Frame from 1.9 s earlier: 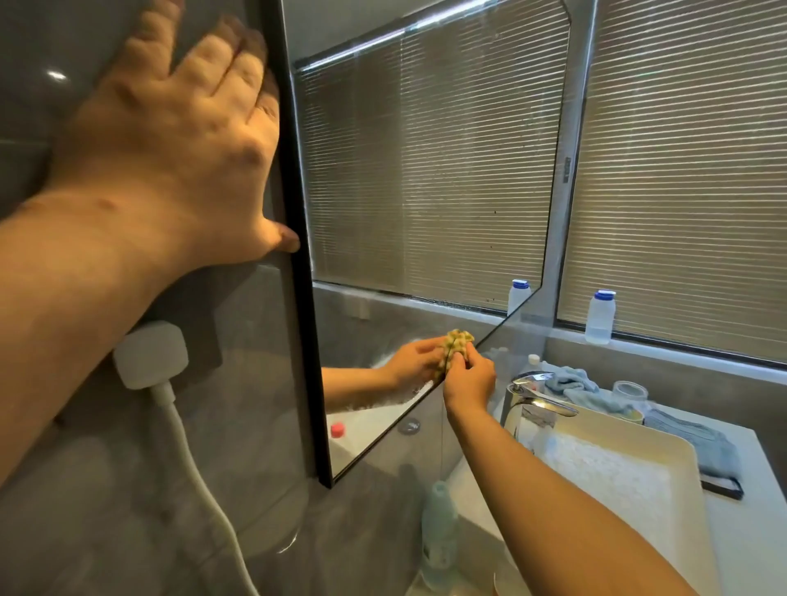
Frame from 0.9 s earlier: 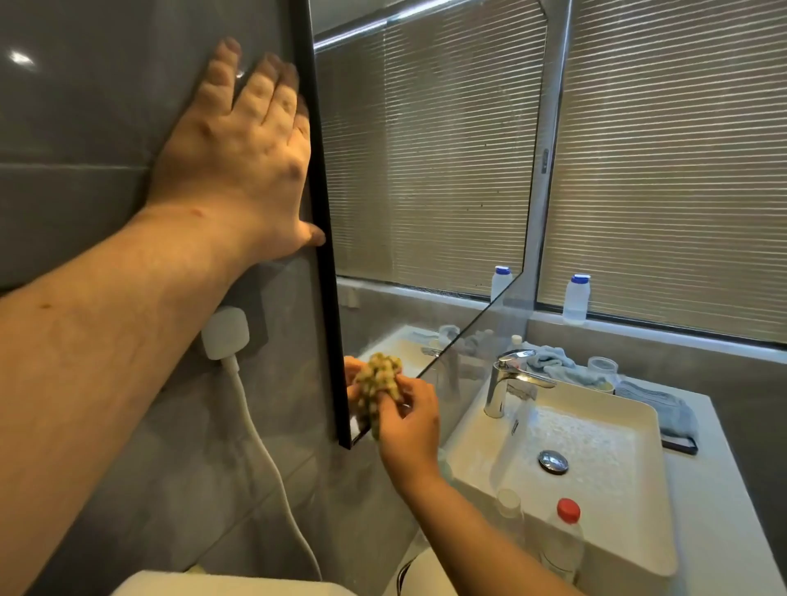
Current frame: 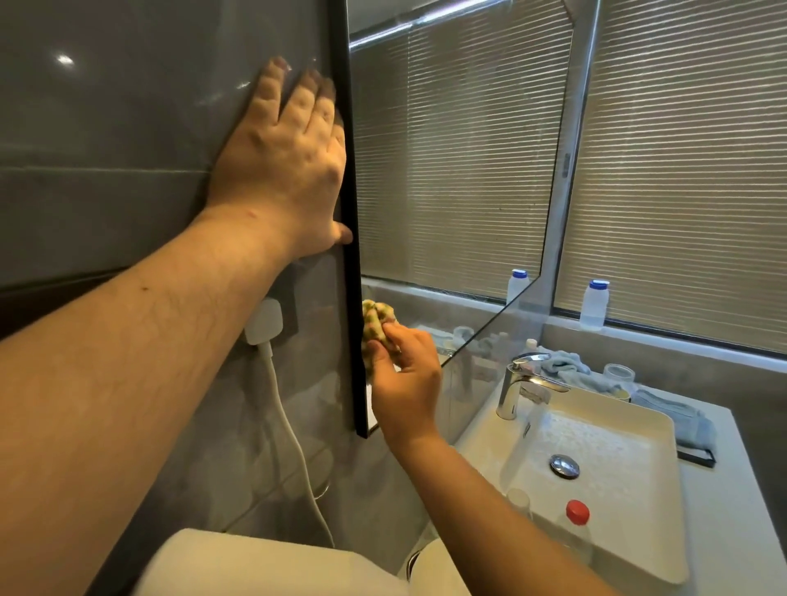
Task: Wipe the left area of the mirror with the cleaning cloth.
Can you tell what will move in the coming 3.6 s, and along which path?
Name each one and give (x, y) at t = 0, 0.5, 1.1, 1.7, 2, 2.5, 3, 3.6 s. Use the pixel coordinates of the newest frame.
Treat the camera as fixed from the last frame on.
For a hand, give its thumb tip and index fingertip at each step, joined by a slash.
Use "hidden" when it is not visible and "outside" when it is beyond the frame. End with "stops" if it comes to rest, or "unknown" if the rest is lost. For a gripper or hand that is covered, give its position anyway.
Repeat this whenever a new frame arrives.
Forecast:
yellow checkered cleaning cloth: (379, 323) (401, 322) (434, 280) (395, 269) (407, 263) (407, 277) (388, 282) (430, 269)
left hand: (359, 233)/(336, 105) (362, 242)/(338, 104) (377, 251)/(356, 149) (360, 239)/(334, 110) (363, 236)/(335, 107) (401, 291)/(384, 211) (357, 239)/(329, 110) (428, 278)/(412, 235)
right hand: (376, 346)/(380, 323) (407, 331)/(406, 319) (436, 289)/(440, 281) (398, 284)/(406, 259) (406, 275)/(417, 251) (411, 293)/(413, 270) (395, 310)/(404, 276) (436, 286)/(439, 263)

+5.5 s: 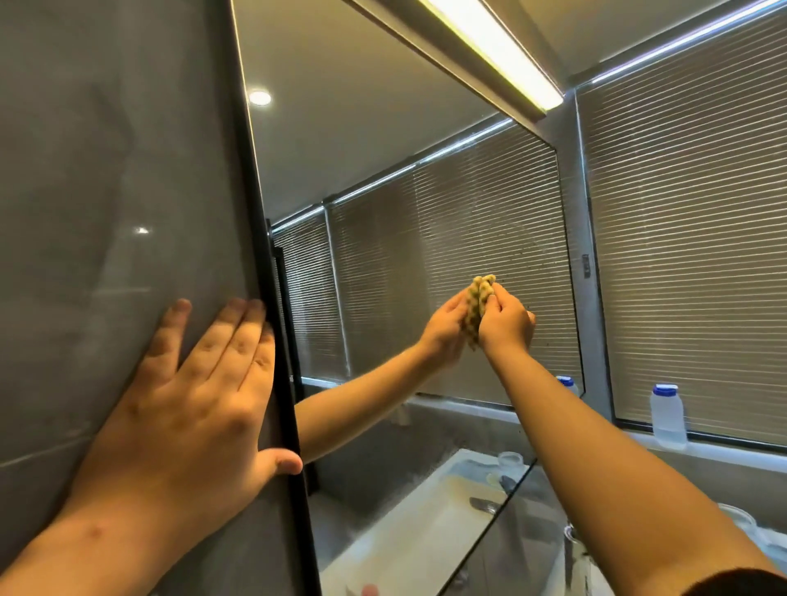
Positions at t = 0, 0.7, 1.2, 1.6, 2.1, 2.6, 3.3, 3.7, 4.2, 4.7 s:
yellow checkered cleaning cloth: (483, 299) (363, 290) (481, 277) (446, 236) (324, 206) (318, 180) (301, 173) (447, 206) (455, 206) (297, 117)
left hand: (486, 314)/(476, 304) (253, 455)/(237, 323) (446, 290)/(436, 264) unknown
right hand: (494, 295)/(491, 283) (375, 299)/(372, 262) (479, 271)/(487, 267) (447, 237)/(452, 228) (322, 216)/(326, 179) (324, 195)/(323, 153) (310, 182)/(306, 141) (445, 207)/(450, 197) (456, 206)/(460, 196) (309, 137)/(305, 95)

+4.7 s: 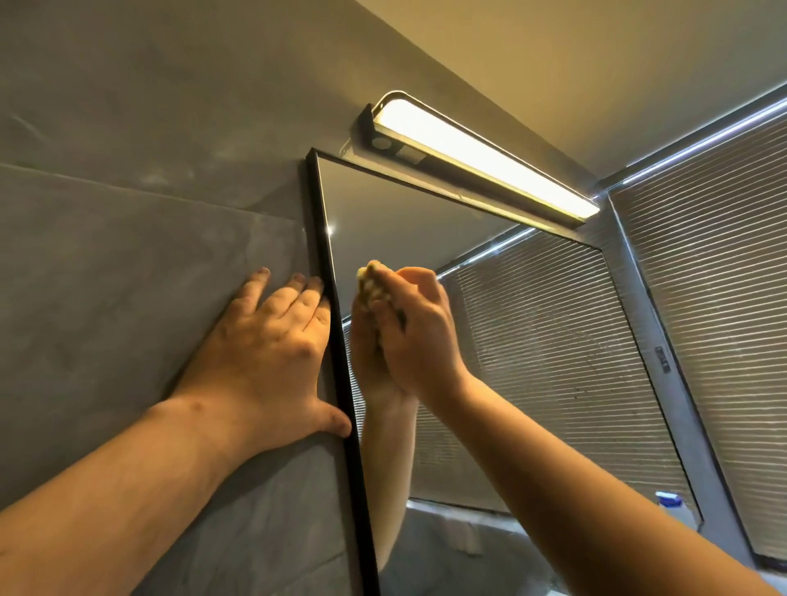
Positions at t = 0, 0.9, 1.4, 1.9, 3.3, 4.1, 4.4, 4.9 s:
yellow checkered cleaning cloth: (373, 285) (357, 290) (356, 281) (340, 206) (476, 238) (481, 240) (464, 234) (472, 242)
left hand: (359, 429)/(305, 324) (360, 372)/(325, 240) (358, 368)/(323, 239) (358, 367)/(321, 238) (344, 313)/(325, 192) (346, 320)/(327, 193) (345, 314)/(325, 194) (346, 312)/(324, 192)
right hand: (383, 300)/(379, 267) (358, 300)/(355, 266) (355, 288)/(349, 257) (336, 204)/(335, 180) (474, 214)/(474, 212) (479, 210)/(477, 216) (464, 205)/(460, 230) (476, 218)/(480, 222)

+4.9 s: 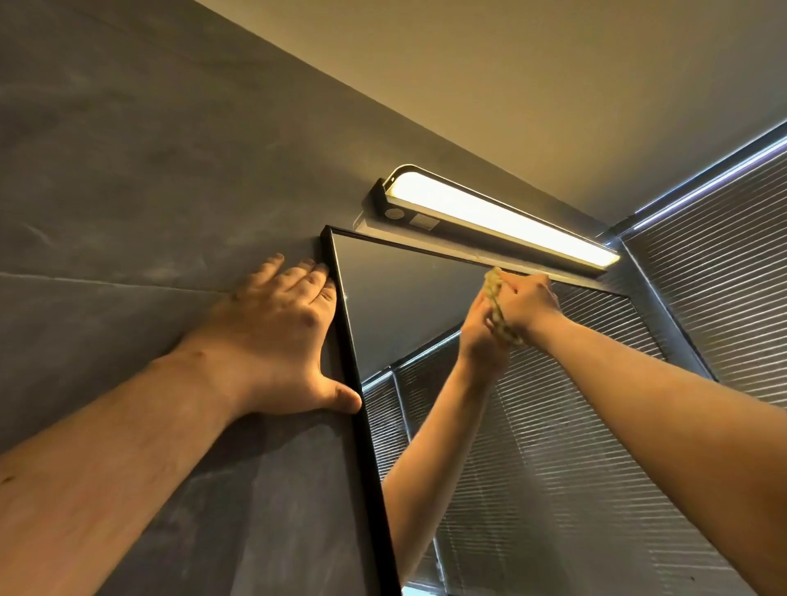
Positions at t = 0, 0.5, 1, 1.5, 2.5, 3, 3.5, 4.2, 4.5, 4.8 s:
yellow checkered cleaning cloth: (497, 302) (407, 289) (470, 280) (465, 278) (566, 366) (544, 315) (524, 270) (466, 312) (470, 356) (440, 420)
left hand: (372, 399)/(341, 266) (373, 399)/(340, 268) (370, 399)/(341, 269) (371, 402)/(339, 271) (364, 426)/(337, 288) unknown
right hand: (498, 278)/(502, 280) (417, 283)/(403, 258) (467, 276)/(461, 283) (473, 285)/(476, 262) (563, 365)/(559, 366) unknown

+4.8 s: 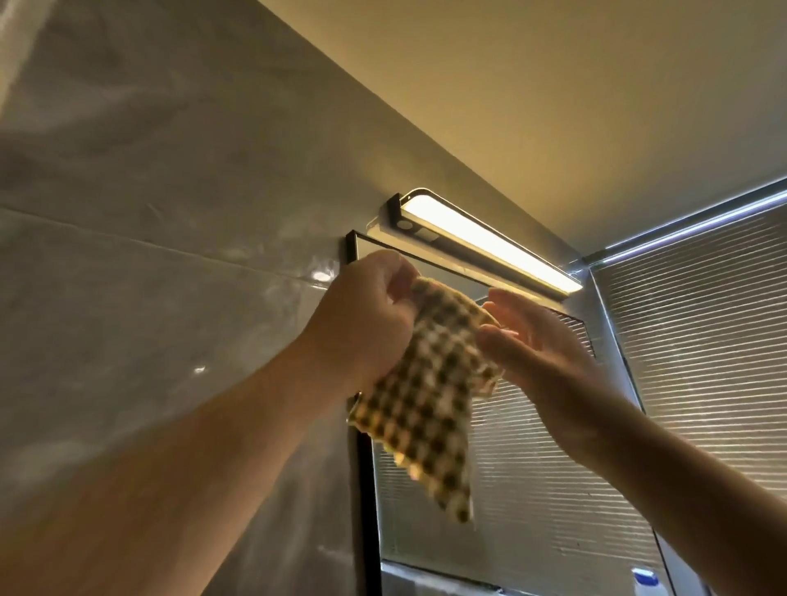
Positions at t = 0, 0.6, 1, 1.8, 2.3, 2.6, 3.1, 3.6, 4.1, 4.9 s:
yellow checkered cleaning cloth: (427, 387) (477, 373) (474, 376) (522, 364) (518, 372) (475, 375) (457, 334) (442, 316) (453, 302) (438, 287)
left hand: (413, 293)/(427, 290) (458, 370)/(455, 357) (447, 336)/(452, 333) (514, 404)/(505, 382) (434, 412)/(438, 397) (343, 375)/(340, 340) (365, 396)/(358, 302) (367, 397)/(359, 303) (372, 427)/(362, 297) (371, 398)/(353, 284)
right hand: (470, 350)/(465, 304) (481, 354)/(477, 333) (539, 371)/(493, 347) (523, 351)/(501, 354) (535, 361)/(518, 352) (473, 377)/(461, 369) (462, 323)/(463, 322) (449, 318)/(441, 312) (456, 299)/(454, 298) (448, 289)/(440, 282)

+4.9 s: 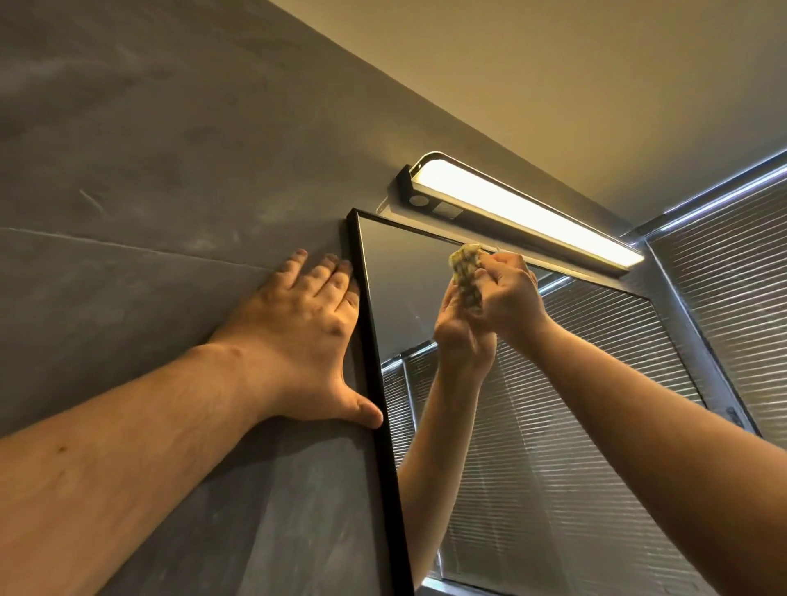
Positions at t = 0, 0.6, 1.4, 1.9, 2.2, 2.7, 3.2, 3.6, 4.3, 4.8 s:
yellow checkered cleaning cloth: (469, 270) (398, 326) (395, 363) (384, 299) (374, 242) (402, 399) (422, 513) outside outside outside
left hand: (391, 414)/(359, 271) (389, 415)/(361, 273) (391, 414)/(361, 273) (391, 412)/(364, 269) (393, 415)/(361, 267) (393, 454)/(362, 302) outside/(376, 403) outside/(377, 439) outside/(390, 511) outside/(401, 571)
right hand: (481, 270)/(470, 264) (404, 316)/(394, 307) (403, 364)/(392, 341) (391, 292)/(383, 278) (382, 229)/(377, 213) (412, 398)/(398, 371) (435, 516)/(424, 479) outside outside outside

